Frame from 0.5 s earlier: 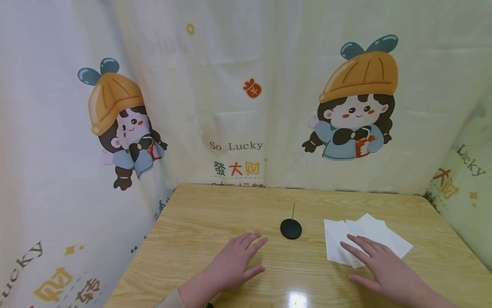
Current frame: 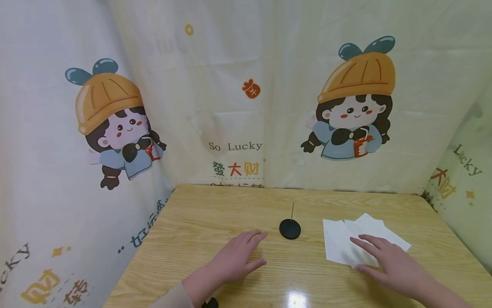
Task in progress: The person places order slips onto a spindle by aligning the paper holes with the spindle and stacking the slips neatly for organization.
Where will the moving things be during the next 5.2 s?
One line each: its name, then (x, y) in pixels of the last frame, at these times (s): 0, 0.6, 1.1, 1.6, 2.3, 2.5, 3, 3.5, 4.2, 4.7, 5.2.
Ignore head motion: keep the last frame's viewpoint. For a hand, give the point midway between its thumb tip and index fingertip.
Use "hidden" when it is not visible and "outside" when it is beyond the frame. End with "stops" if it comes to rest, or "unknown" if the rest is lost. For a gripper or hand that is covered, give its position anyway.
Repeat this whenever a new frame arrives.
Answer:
white paper order slip: (371, 233) (371, 233) (371, 233) (371, 233) (371, 233) (371, 233) (371, 233) (375, 238) (379, 238) (380, 236) (382, 233)
left hand: (267, 250) (269, 242) (274, 235) (278, 234) (281, 232) (282, 231) (286, 231) stops
right hand: (355, 257) (367, 246) (375, 236) (382, 228) (384, 226) (383, 227) (383, 229) (382, 229) (381, 231) (384, 230) (388, 219)

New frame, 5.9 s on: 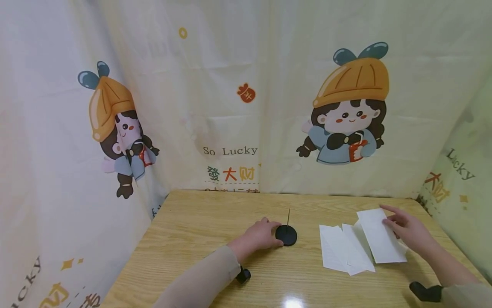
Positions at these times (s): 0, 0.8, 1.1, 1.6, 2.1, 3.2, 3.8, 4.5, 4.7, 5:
white paper order slip: (381, 235) (357, 235) (343, 235) (326, 232) (315, 229) (304, 228) (302, 228) stops
left hand: (283, 237) (280, 237) (279, 233) (278, 224) (284, 214) (292, 212) (292, 212) stops
right hand: (384, 214) (359, 213) (345, 213) (330, 209) (319, 207) (309, 206) stops

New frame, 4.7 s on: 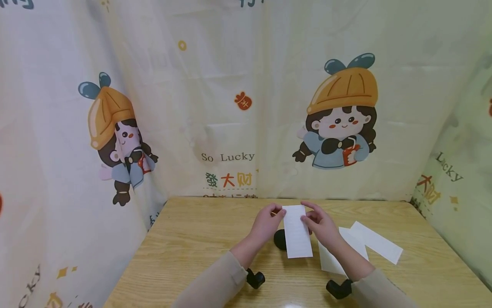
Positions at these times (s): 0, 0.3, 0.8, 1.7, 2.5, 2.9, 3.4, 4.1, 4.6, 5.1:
white paper order slip: (297, 231) (297, 231) (297, 235) (297, 249) (297, 255) stops
left hand: (286, 212) (286, 212) (286, 216) (284, 230) (282, 238) (282, 240) (279, 237) (281, 242) stops
right hand: (303, 212) (303, 212) (302, 215) (299, 230) (298, 238) (298, 239) (300, 237) (331, 235) (363, 233) (369, 233)

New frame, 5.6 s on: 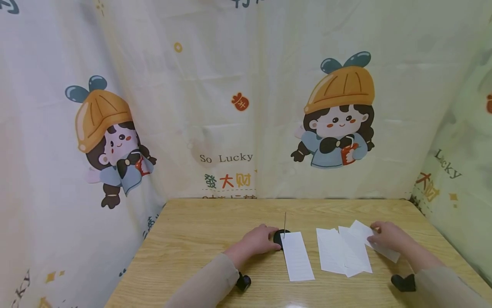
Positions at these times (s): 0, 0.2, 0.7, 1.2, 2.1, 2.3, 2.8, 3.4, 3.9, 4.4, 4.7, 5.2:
white paper order slip: (374, 242) (374, 242) (375, 243) (377, 243) (378, 241) (378, 240) (378, 237) (364, 238) (346, 238) (327, 234) (317, 229) (307, 229)
left hand: (280, 242) (280, 242) (280, 242) (280, 242) (280, 242) (280, 242) (280, 242) (278, 241) (278, 235) (278, 226) (280, 221) (286, 215)
right hand: (372, 237) (373, 238) (372, 238) (373, 239) (378, 230) (381, 229) (382, 225) (365, 225) (347, 225) (330, 220) (322, 217) (311, 217)

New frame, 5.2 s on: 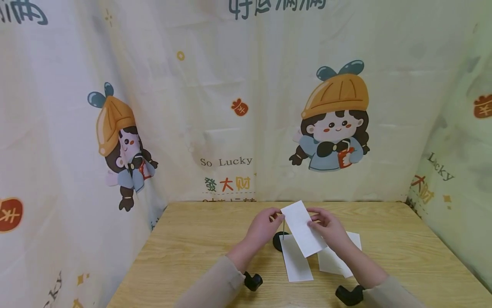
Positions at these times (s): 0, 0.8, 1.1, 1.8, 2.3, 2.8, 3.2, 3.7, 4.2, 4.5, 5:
white paper order slip: (304, 228) (298, 231) (297, 232) (296, 233) (295, 232) (296, 233) (295, 233) (297, 239) (296, 245) (297, 248) (297, 252)
left hand: (284, 217) (286, 216) (286, 214) (286, 214) (286, 214) (284, 214) (284, 214) (283, 222) (282, 228) (281, 231) (281, 236)
right hand: (309, 219) (305, 223) (304, 225) (302, 224) (303, 223) (304, 224) (304, 224) (303, 230) (303, 236) (302, 239) (302, 245)

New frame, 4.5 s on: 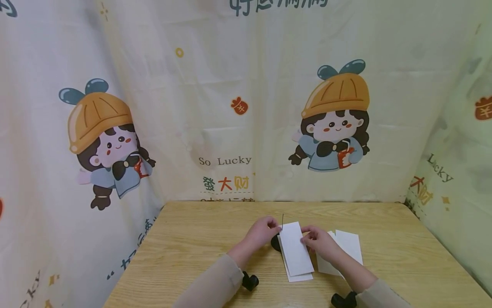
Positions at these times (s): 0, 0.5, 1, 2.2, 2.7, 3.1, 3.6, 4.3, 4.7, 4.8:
left hand: (280, 232) (280, 237) (279, 241) stops
right hand: (301, 240) (301, 246) (301, 249) (310, 246) (341, 241) (356, 241) (357, 242) (358, 244) (360, 243) (361, 241)

